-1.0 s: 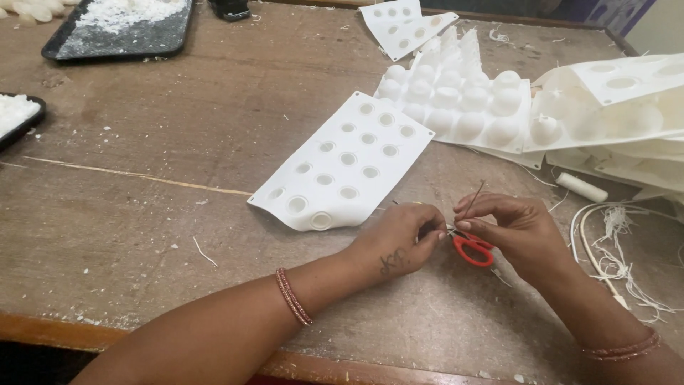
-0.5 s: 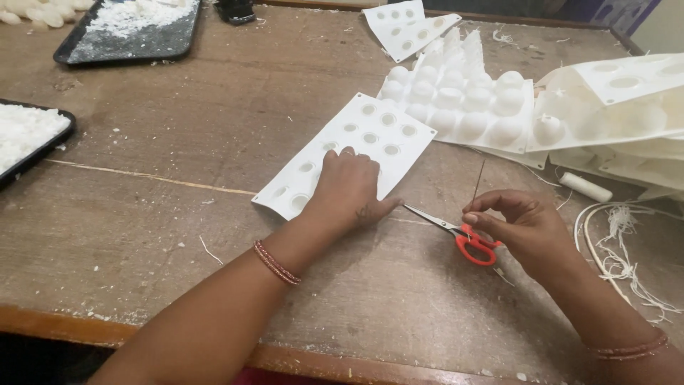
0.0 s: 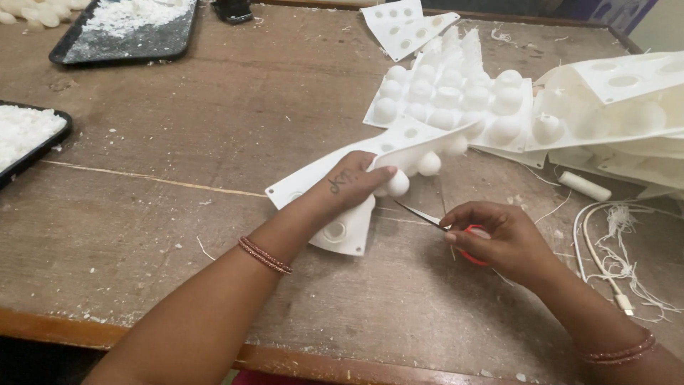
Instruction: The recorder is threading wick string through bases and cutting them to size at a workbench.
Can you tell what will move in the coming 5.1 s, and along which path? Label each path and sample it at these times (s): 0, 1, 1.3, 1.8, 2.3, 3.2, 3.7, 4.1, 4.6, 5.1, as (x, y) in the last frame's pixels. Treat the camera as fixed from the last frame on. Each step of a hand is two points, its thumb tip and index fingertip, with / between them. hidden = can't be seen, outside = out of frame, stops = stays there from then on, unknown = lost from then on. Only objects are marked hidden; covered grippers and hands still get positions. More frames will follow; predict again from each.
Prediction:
white silicone mold with round cavities: (369, 176) (377, 183) (377, 185) (387, 194) (394, 196) (398, 194) (402, 192) (407, 192) (404, 190) (402, 187)
long thin metal needle: (445, 214) (423, 219) (423, 219) (423, 236) hidden hidden (443, 214) (488, 191) (466, 242) (448, 285)
short white wick string: (452, 251) (439, 266) (435, 264) (431, 261) hidden hidden hidden (439, 219) hidden hidden
left hand: (393, 172)/(391, 180) (410, 190)/(399, 191) (413, 198)/(408, 186) (417, 225)/(421, 208) (423, 227)/(428, 210) (418, 223)/(419, 224) (416, 231)/(422, 229) (413, 237)/(419, 229) (425, 234)/(419, 225) (433, 244)/(429, 214)
right hand: (449, 237)/(446, 227) (432, 254)/(423, 231) (434, 256)/(423, 230) (427, 250)/(422, 230) (432, 237)/(430, 231) (449, 216)/(442, 205) (448, 218)/(447, 215) (514, 182)/(511, 185) (452, 239)/(452, 231) (456, 230)/(454, 224)

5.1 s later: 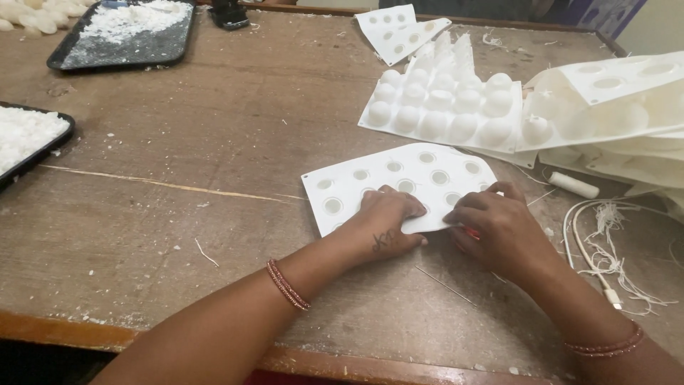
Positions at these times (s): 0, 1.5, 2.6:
left hand: (430, 247)/(426, 217) (427, 201)/(423, 204) (410, 213)/(410, 208)
right hand: (452, 232)/(450, 226) (448, 229)/(450, 230) (473, 217)/(491, 218)

